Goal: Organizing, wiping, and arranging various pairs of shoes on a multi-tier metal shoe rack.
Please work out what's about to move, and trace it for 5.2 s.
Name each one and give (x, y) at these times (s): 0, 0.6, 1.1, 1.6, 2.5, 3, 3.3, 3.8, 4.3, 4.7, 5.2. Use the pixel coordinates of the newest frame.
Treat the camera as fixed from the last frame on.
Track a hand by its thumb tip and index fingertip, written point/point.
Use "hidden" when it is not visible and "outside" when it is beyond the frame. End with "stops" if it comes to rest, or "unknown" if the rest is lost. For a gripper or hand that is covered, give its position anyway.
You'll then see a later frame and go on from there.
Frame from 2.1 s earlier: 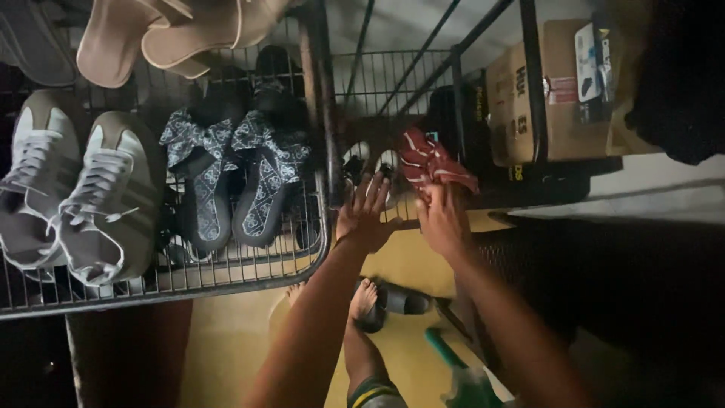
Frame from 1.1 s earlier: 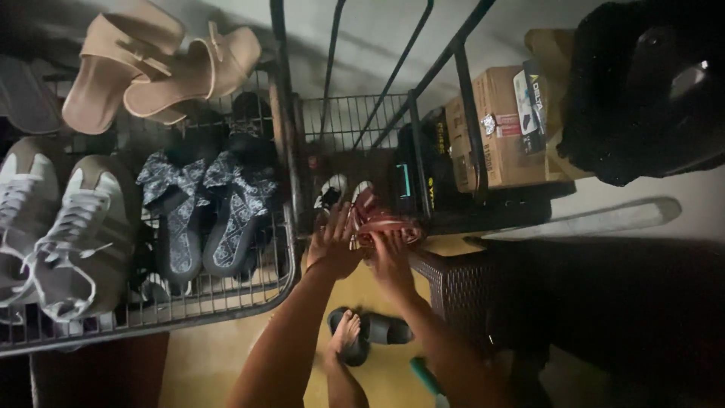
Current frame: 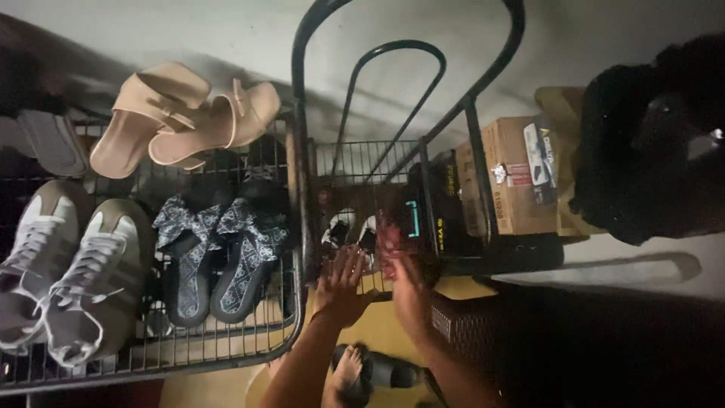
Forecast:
red cloth with white stripes: (389, 240) (381, 210) (359, 241) (339, 199) (409, 237) (400, 207) (395, 220) (417, 188) (400, 149) (400, 195) (401, 219)
left hand: (378, 291)/(360, 252) (380, 290)/(355, 245) (348, 202)/(344, 173) (360, 277)/(348, 259) (351, 306)/(349, 273) (371, 294)/(355, 267) (411, 246)/(384, 211) (422, 194)/(428, 166) (423, 183)/(419, 155) (410, 215)/(408, 189) (406, 260)/(409, 236)
right hand: (403, 278)/(400, 255) (381, 224)/(377, 205) (371, 271)/(359, 261) (354, 206)/(345, 192) (421, 245)/(422, 229) (399, 220)/(405, 201) (436, 245)/(436, 233) (472, 227)/(488, 189) (471, 227)/(487, 189) (470, 231)/(487, 193) (473, 231)/(491, 194)

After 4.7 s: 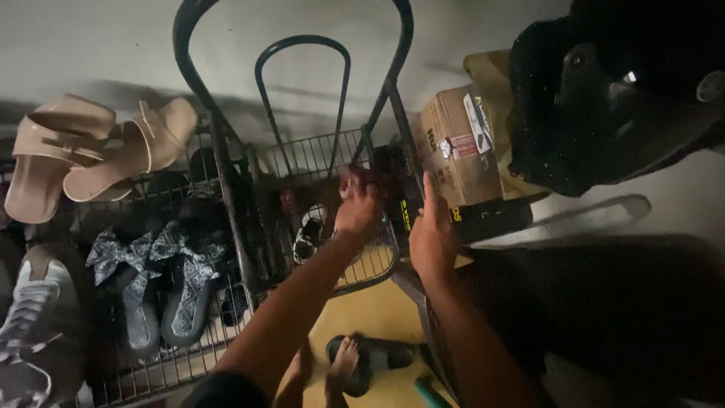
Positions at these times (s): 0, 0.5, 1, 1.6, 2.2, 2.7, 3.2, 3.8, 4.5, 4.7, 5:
red cloth with white stripes: (360, 186) (362, 210) (382, 244) (360, 256) (381, 255) (376, 272) (315, 289) (342, 280) (303, 271) (305, 260) (305, 233)
left hand: (373, 204)/(367, 178) (374, 250)/(373, 226) (397, 286)/(403, 268) (357, 285)/(345, 270) (317, 310)/(312, 300) (297, 296)/(304, 301) (283, 298)/(305, 298) (296, 302)/(310, 300) (291, 307)/(301, 316) (287, 307)/(284, 295) (301, 299)/(298, 292)
right hand: (422, 215)/(430, 175) (424, 215)/(433, 176) (423, 213)/(430, 173) (409, 218)/(442, 184) (378, 276)/(378, 255) (390, 279)/(393, 269) (294, 320)/(283, 306) (347, 315)/(338, 306) (294, 289)/(289, 286) (285, 297)/(269, 281) (286, 255)/(259, 243)

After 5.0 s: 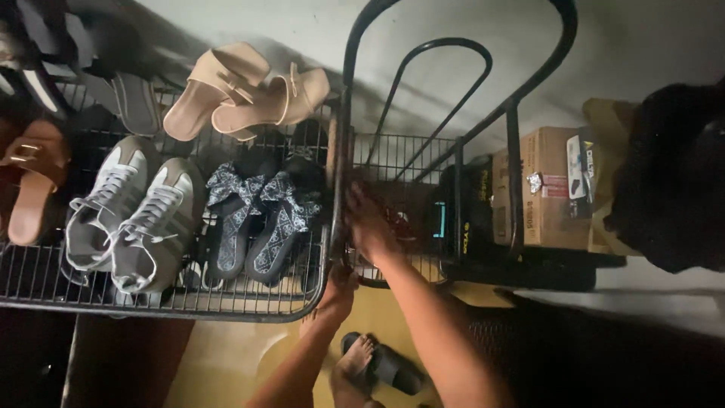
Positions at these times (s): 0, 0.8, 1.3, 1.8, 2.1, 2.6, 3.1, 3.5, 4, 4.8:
red cloth with white stripes: (381, 215) (362, 186) (371, 192) (363, 150) (371, 142) (369, 201) (384, 224) (374, 256) (385, 237) (393, 197)
left hand: (354, 275)/(351, 269) (357, 278)/(352, 267) (358, 280)/(354, 276) (358, 275)/(352, 272) (350, 278)/(344, 271) (351, 269)/(348, 272) (352, 273)/(346, 274) (348, 274)/(336, 268) (344, 270)/(334, 267) (360, 282)/(360, 288)
right hand: (358, 229)/(338, 211) (347, 190)/(346, 175) (353, 198)/(351, 191) (360, 151)/(356, 148) (346, 143)/(353, 125) (373, 247)/(354, 228) (387, 246)/(380, 232) (388, 260)/(388, 250) (388, 251)/(385, 239) (400, 201)/(400, 187)

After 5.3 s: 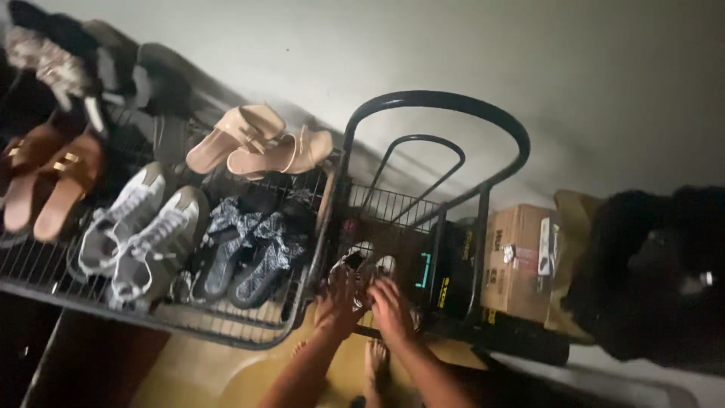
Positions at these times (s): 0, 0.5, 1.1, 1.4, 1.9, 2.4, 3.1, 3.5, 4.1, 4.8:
red cloth with white stripes: (372, 283) (423, 235) (403, 196) (399, 219) (391, 243) (375, 242) (394, 252) (375, 207) (362, 242) (395, 313)
left hand: (367, 306)/(355, 273) (367, 321)/(350, 269) (370, 329)/(351, 270) (369, 330)/(349, 271) (369, 331)/(352, 269) (362, 321)/(353, 270) (369, 312)/(349, 280) (368, 346)/(359, 304) (352, 334)/(338, 300) (376, 325)/(355, 294)
right hand: (376, 303)/(372, 289) (430, 236)/(448, 229) (400, 212)/(403, 189) (394, 239)/(399, 224) (380, 257)/(378, 251) (368, 259)/(372, 241) (431, 251)/(428, 244) (375, 218)/(375, 216) (365, 267)/(363, 273) (433, 297)/(426, 291)

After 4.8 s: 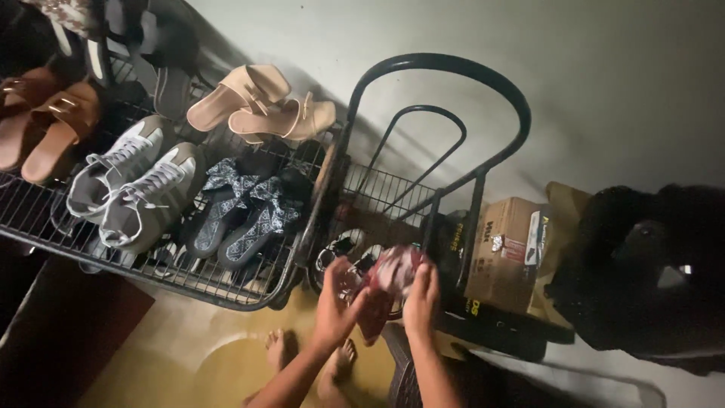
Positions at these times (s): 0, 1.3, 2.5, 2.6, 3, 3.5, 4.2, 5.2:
red cloth with white stripes: (385, 283) (379, 235) (356, 275) (332, 279) (333, 215) (354, 132) (351, 132) (443, 159)
left hand: (367, 293)/(346, 263) (331, 254)/(344, 253) (307, 291)/(312, 285) (305, 294)/(306, 286) (320, 325)/(320, 306) (326, 219)/(326, 198) (336, 222)/(328, 203) (333, 221)/(336, 206)
right hand: (424, 268)/(417, 264) (420, 241)/(434, 222) (322, 290)/(321, 285) (335, 277)/(346, 268) (344, 220)/(339, 201) (345, 152)/(349, 137) (324, 142)/(325, 133) (459, 217)/(468, 182)

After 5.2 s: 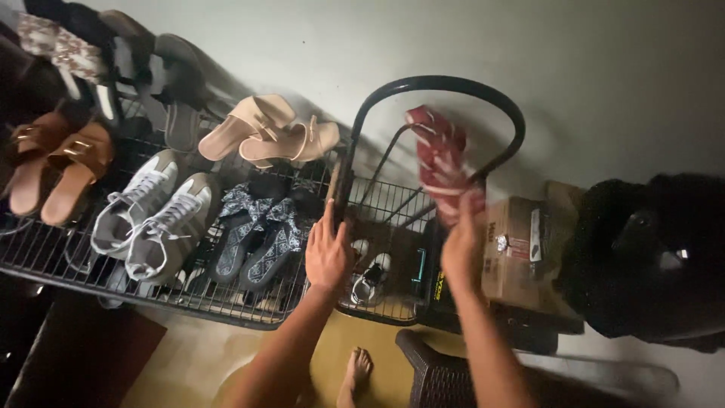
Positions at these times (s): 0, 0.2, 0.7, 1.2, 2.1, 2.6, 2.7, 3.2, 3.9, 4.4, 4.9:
red cloth with white stripes: (442, 164) (395, 192) (380, 267) (389, 252) (459, 260) (481, 287) (469, 267) (480, 197) (470, 183) (470, 297) (455, 325)
left hand: (344, 235)/(344, 220) (358, 241)/(348, 213) (366, 327)/(360, 297) (366, 336)/(359, 294) (440, 281)/(447, 273) (463, 290)/(461, 274) (457, 290)/(456, 279) (415, 273)/(409, 264) (413, 288)/(410, 293) (461, 291)/(454, 278) (449, 321)/(452, 325)
right hand: (463, 218)/(468, 184) (407, 240)/(410, 210) (397, 326)/(390, 305) (385, 265)/(387, 242) (462, 275)/(477, 259) (494, 291)/(501, 283) (482, 268)/(487, 262) (473, 192)/(503, 182) (481, 174)/(487, 173) (458, 296)/(466, 288) (468, 323)/(473, 312)

